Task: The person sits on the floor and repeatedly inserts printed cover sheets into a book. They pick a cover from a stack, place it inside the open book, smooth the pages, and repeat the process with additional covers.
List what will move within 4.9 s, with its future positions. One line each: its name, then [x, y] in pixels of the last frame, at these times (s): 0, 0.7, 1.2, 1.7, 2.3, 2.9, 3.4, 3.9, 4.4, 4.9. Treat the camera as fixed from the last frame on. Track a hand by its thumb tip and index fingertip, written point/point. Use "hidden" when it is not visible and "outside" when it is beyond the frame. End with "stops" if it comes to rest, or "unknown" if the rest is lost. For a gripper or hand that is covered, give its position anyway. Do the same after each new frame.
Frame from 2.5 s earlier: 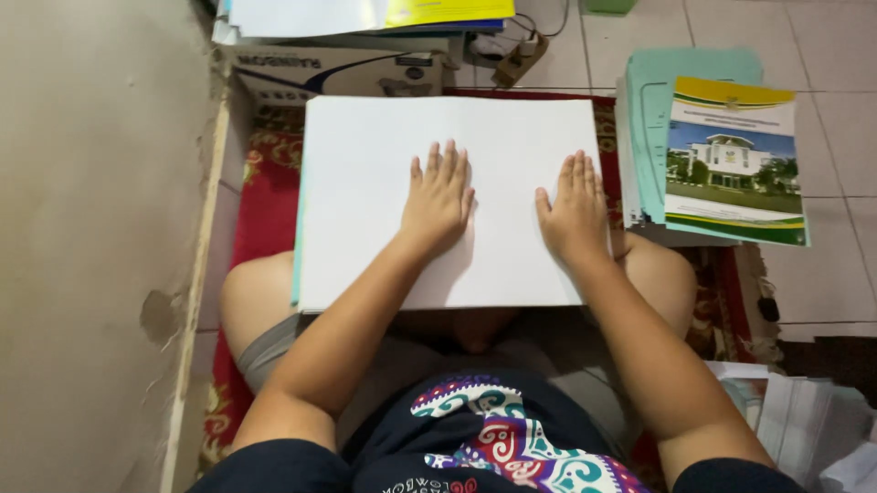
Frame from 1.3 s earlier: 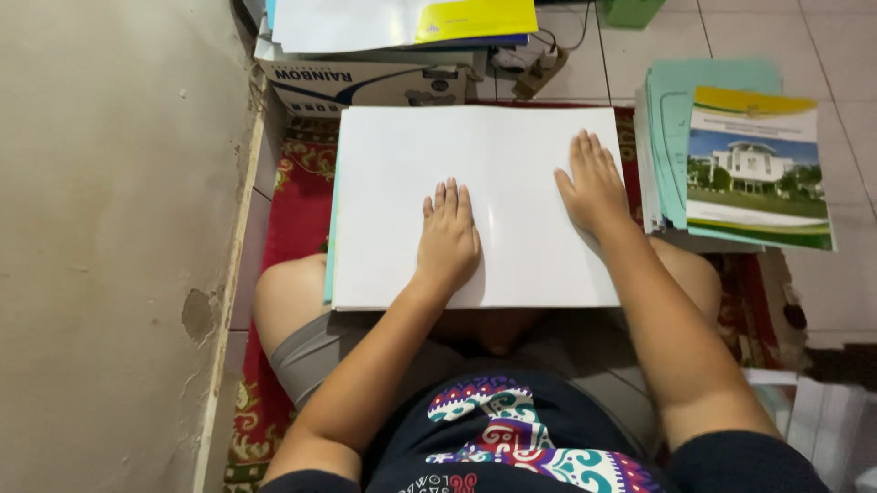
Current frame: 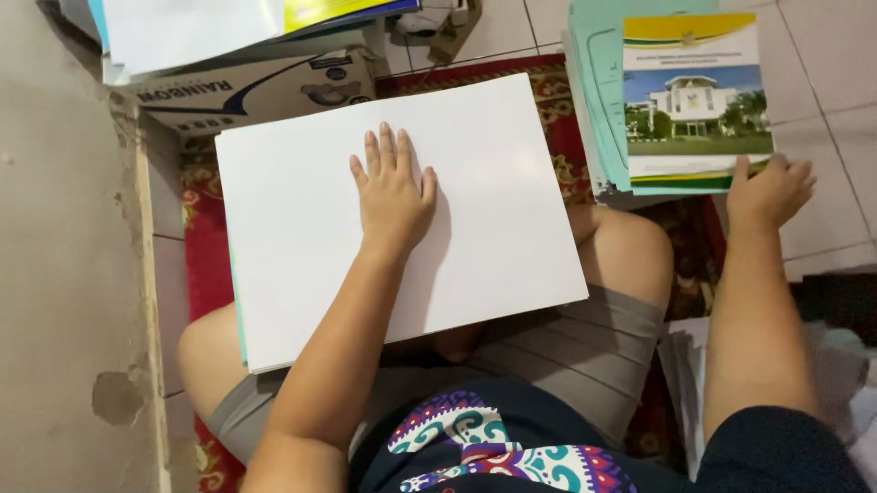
yellow and green printed cover with white inside: [696, 103] [678, 100] [726, 66] [574, 135] [479, 203] [478, 200] [485, 189] [489, 201] [475, 181] [487, 200]
left hand: [429, 170]/[400, 131] [424, 169]/[397, 130] [410, 167]/[396, 140] [375, 205]/[372, 165] [423, 232]/[416, 185] [425, 222]/[422, 187] [491, 223]/[483, 174] [441, 157]/[413, 120] [431, 163]/[411, 125] [460, 186]/[439, 145]
right hand: [747, 154]/[776, 163] [746, 173]/[772, 154] [862, 76]/[825, 70] [694, 223]/[729, 203] [604, 264]/[595, 230] [511, 197]/[515, 164] [510, 198]/[521, 160] [496, 204]/[518, 159] [462, 104]/[466, 66] [548, 243]/[567, 199]

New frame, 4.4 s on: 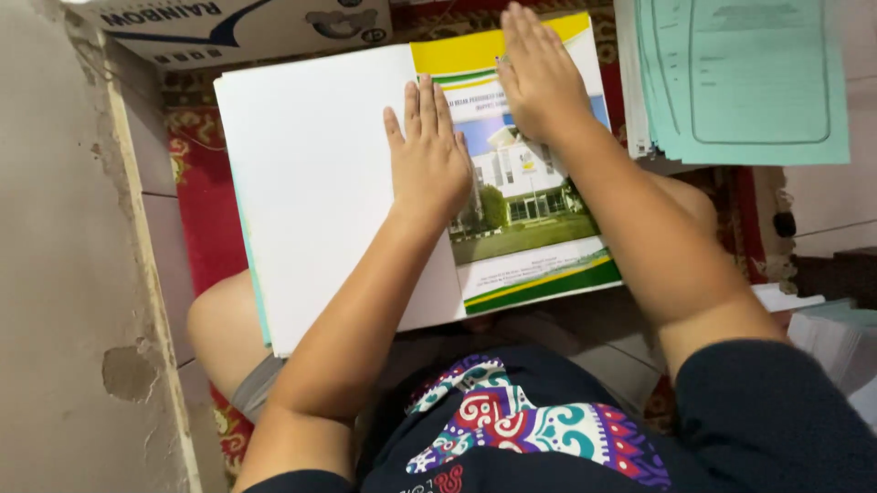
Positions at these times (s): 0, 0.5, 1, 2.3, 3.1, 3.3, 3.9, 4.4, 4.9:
yellow and green printed cover with white inside: [518, 164] [527, 177] [529, 164] [537, 178] [484, 172] [438, 213] [437, 185] [441, 194] [434, 189]
left hand: [460, 134]/[438, 87] [494, 164]/[471, 113] [473, 71]/[457, 29] [467, 224]/[466, 170] [373, 205]/[395, 152] [211, 267]/[228, 185] [422, 213]/[402, 167] [415, 207]/[393, 163] [413, 208]/[389, 162]
right hand: [503, 66]/[510, 16] [585, 230]/[613, 183] [590, 237]/[615, 188] [607, 238]/[646, 194] [449, 244]/[451, 191] [442, 261]/[445, 199] [425, 166]/[427, 114] [432, 210]/[432, 155] [394, 89]/[408, 32]

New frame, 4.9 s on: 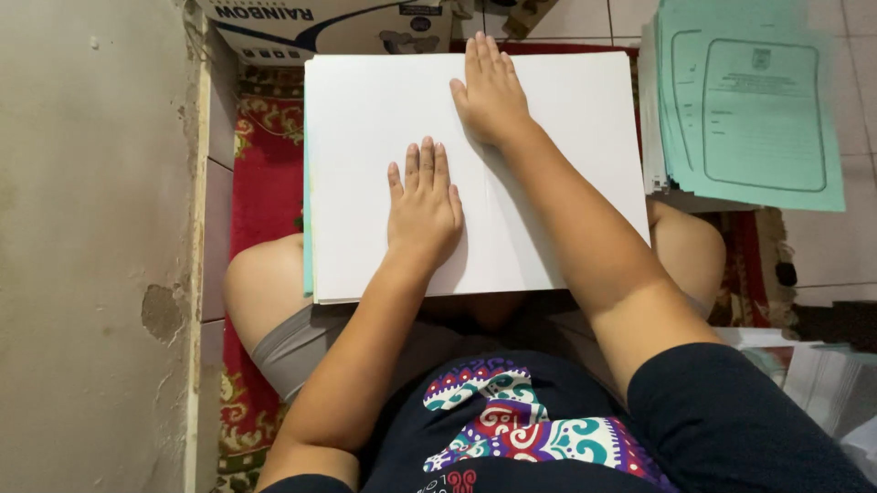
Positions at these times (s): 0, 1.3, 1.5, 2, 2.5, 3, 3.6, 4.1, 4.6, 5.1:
yellow and green printed cover with white inside: [474, 175] [487, 172] [484, 172] [482, 173] [481, 174] [485, 180] [485, 170] [490, 174] [532, 244] [544, 230]
stack of unfolded white cover sheets: [474, 178] [474, 178] [474, 178] [474, 178] [474, 178] [474, 178] [492, 177] [494, 179] [533, 245] [546, 239]
left hand: [453, 189]/[438, 146] [482, 161]/[468, 118] [468, 192]/[453, 150] [463, 189]/[453, 146] [496, 156]/[461, 120] [471, 49]/[437, 10] [322, 167]/[287, 146] [341, 173]/[320, 155] [373, 216]/[370, 203] [374, 283]/[368, 299]
right hand: [455, 82]/[473, 40] [510, 242]/[523, 191] [482, 211]/[497, 165] [549, 106]/[576, 70] [578, 250]/[594, 205] [580, 251]/[603, 205] [632, 197]/[647, 178] [621, 189]/[624, 172] [670, 266]/[669, 256] [681, 224]/[679, 222]

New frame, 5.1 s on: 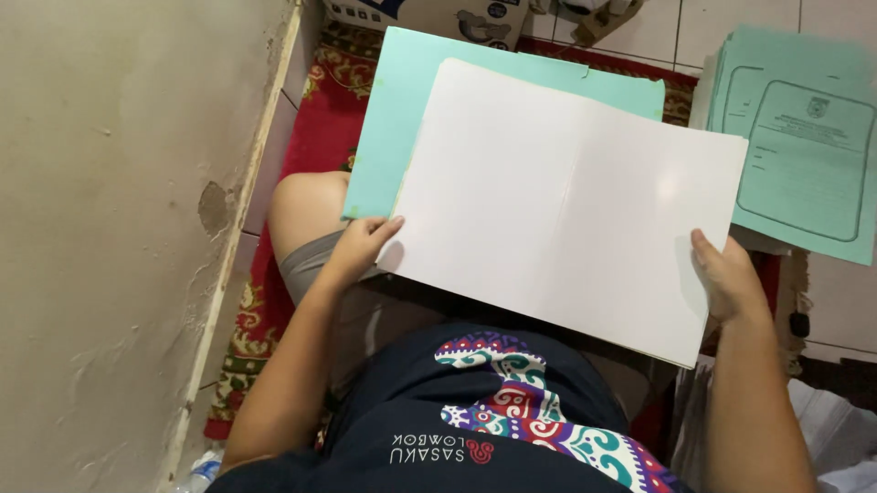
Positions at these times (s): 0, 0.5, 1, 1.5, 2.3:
yellow and green printed cover with white inside: [566, 212] [600, 118] [566, 59] [565, 61] [536, 50]
stack of unfolded white cover sheets: [566, 212] [602, 117] [568, 56] [566, 57] [537, 41]
left hand: [402, 225]/[394, 240] [393, 177]/[376, 151] [358, 93]/[311, 49] [358, 50]/[341, 36] [349, 95]/[345, 81]
right hand: [697, 235]/[697, 237] [762, 180]/[809, 154] [795, 138]/[816, 114] [775, 120]/[815, 86] [698, 169]/[726, 145]

